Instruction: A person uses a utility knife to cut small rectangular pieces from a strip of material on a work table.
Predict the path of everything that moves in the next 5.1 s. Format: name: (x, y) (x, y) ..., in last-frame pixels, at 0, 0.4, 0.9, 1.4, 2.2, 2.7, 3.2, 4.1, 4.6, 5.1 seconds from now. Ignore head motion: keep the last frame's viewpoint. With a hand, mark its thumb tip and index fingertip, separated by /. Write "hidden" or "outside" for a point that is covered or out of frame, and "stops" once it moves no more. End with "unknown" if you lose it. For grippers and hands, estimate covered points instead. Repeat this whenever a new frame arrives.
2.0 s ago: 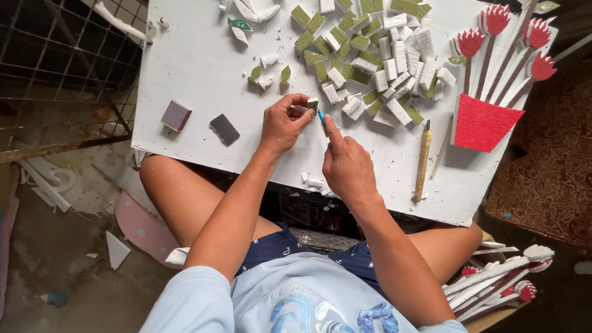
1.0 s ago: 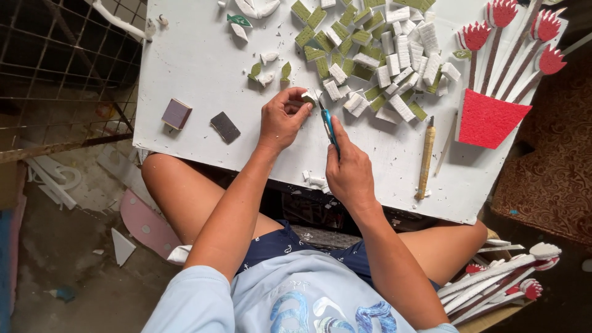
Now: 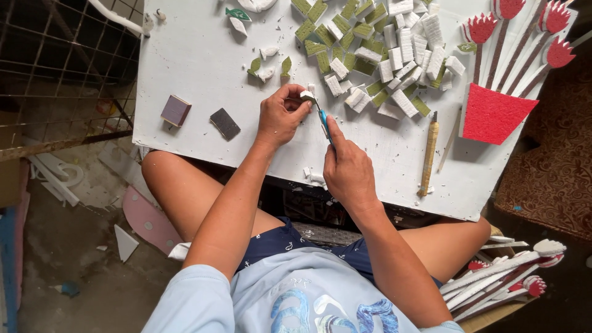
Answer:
blue utility knife: (324, 121) (322, 120) (321, 120) (320, 119) (326, 126) (324, 125) (339, 108) (329, 84) (353, 115) (334, 135)
left hand: (310, 104)/(306, 92) (308, 104)/(305, 94) (307, 103)/(304, 96) (308, 102)/(304, 95) (305, 100)/(302, 90) (305, 99)/(304, 90) (306, 102)/(310, 88) (308, 106)/(318, 89) (311, 103)/(307, 82) (315, 103)/(312, 93)
right hand: (333, 149)/(328, 117) (332, 148)/(326, 116) (331, 148)/(326, 117) (329, 147)/(323, 116) (329, 146)/(330, 119) (327, 143)/(327, 118) (327, 128)/(337, 121) (316, 110)/(326, 97) (335, 137)/(348, 131) (335, 157)/(342, 127)

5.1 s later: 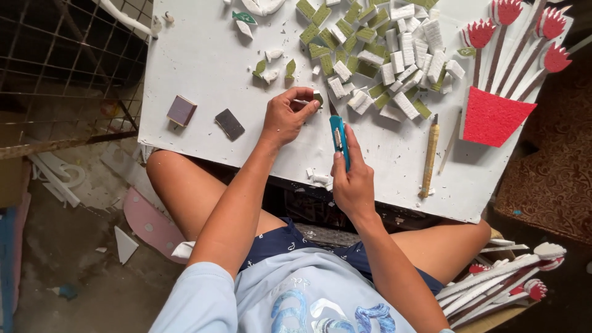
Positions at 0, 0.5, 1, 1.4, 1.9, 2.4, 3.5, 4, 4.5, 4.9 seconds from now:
blue utility knife: (338, 134) (332, 131) (333, 133) (331, 131) (333, 131) (331, 130) (327, 124) stops
right hand: (339, 156)/(345, 127) (335, 150)/(339, 123) (337, 153)/(339, 126) (337, 149)/(337, 123) (342, 142)/(337, 122) (338, 141)/(335, 121) (333, 135)/(331, 115) stops

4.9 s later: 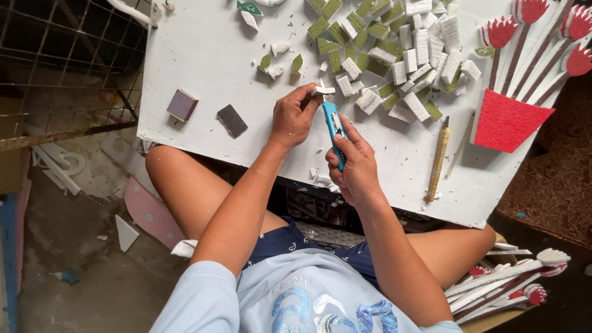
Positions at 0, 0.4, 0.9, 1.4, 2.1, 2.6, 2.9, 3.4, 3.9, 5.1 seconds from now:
blue utility knife: (333, 125) (331, 126) (330, 122) (333, 122) (329, 121) (329, 118) (328, 113) (349, 103) (336, 70) (397, 133)
green and white foam piece: (325, 91) (326, 92) (325, 91) (326, 91) (322, 90) (324, 91) (325, 91) (325, 93) (322, 91) (315, 80)
left hand: (321, 94)/(321, 90) (319, 94)/(321, 91) (319, 95)/(320, 88) (317, 95)/(315, 91) (312, 91)/(311, 87) (314, 91)/(313, 88) (315, 93)/(314, 90) (316, 93)/(315, 89) (320, 95)/(321, 88) (321, 89)/(308, 83)
right hand: (338, 138)/(338, 115) (335, 140)/(336, 116) (334, 135)/(335, 112) (340, 134)/(339, 113) (337, 149)/(335, 118) (336, 148)/(333, 116) (338, 143)/(333, 110) (340, 120)/(347, 104) (326, 93)/(333, 76) (388, 136)/(394, 145)

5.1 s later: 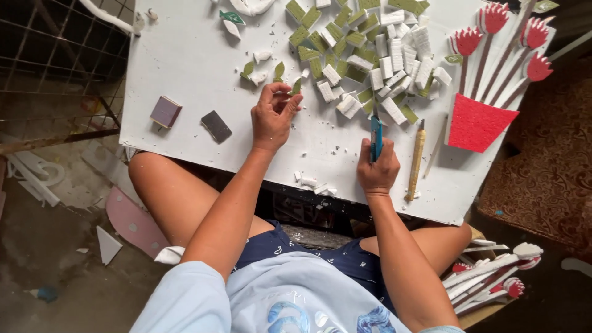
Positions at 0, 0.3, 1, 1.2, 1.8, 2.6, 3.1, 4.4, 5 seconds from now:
blue utility knife: (376, 137) (381, 136) (397, 136) (399, 135) (397, 135) (396, 132) (395, 132) (390, 133) (388, 131)
green and white foam piece: (296, 87) (290, 84) (282, 67) stops
green and white foam piece: (383, 117) (383, 117) (383, 117) (383, 119) (349, 118) (319, 27) (342, 39) (275, 82) (294, 93)
left hand: (302, 96)/(289, 90) (290, 91)/(281, 83) (367, 121)/(372, 115) (374, 127)/(381, 117) (353, 126)/(342, 120) (328, 32)/(309, 31) (351, 39)/(337, 37) (277, 92)/(267, 83) (290, 97)/(291, 75)
right hand: (367, 140)/(373, 148) (372, 140)/(377, 148) (387, 138)/(392, 140) (386, 139)/(393, 139) (386, 138)/(391, 137) (386, 139)/(392, 134) (386, 139)/(392, 133) (380, 137)/(387, 139) (379, 138)/(385, 139)

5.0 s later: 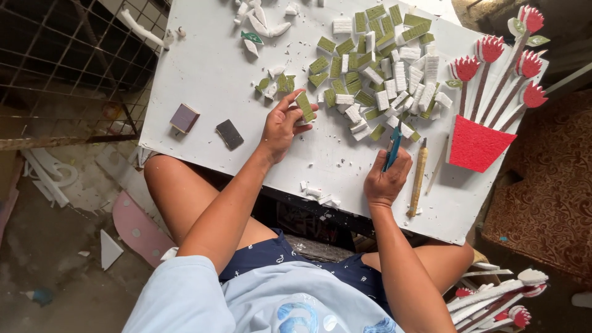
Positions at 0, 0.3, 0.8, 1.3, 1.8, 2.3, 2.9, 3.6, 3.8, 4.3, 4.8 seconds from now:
blue utility knife: (393, 146) (394, 145) (346, 142) (321, 134) (321, 130) (320, 125) (318, 121) (318, 121) (318, 124) (318, 131) (316, 131)
left hand: (301, 110)/(303, 91) (308, 108)/(306, 91) (311, 107)/(310, 96) (311, 108)/(310, 97) (315, 110)/(311, 100) (314, 111)/(311, 105) (313, 112)/(310, 106) (313, 114)/(310, 106) stops
right hand: (384, 152)/(390, 154) (385, 152)/(390, 152) (343, 161)/(349, 134) (324, 157)/(328, 129) (326, 159)/(326, 127) (325, 157)/(325, 123) (327, 155)/(324, 121) (324, 149)/(322, 118) (324, 151)/(322, 121) (324, 156)/(323, 125) (323, 157)/(321, 126)

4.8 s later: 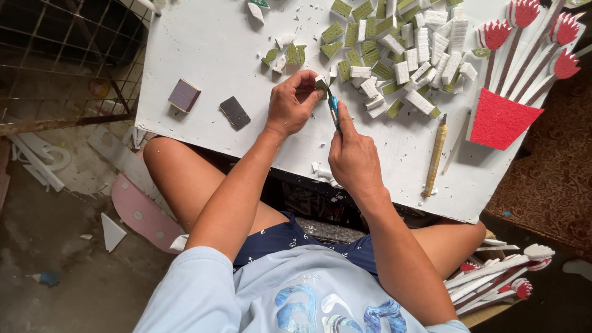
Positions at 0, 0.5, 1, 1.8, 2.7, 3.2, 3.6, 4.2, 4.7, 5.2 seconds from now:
blue utility knife: (333, 108) (331, 109) (329, 113) (342, 123) (334, 121) (362, 118) (345, 77) (365, 83) (358, 139) (335, 114)
right hand: (341, 136)/(338, 102) (337, 135)/(336, 102) (332, 136)/(334, 103) (344, 140)/(348, 114) (335, 136)/(337, 109) (345, 136)/(351, 123) (325, 98)/(337, 85) (343, 103)/(354, 93) (355, 158)/(363, 130) (335, 136)/(342, 104)

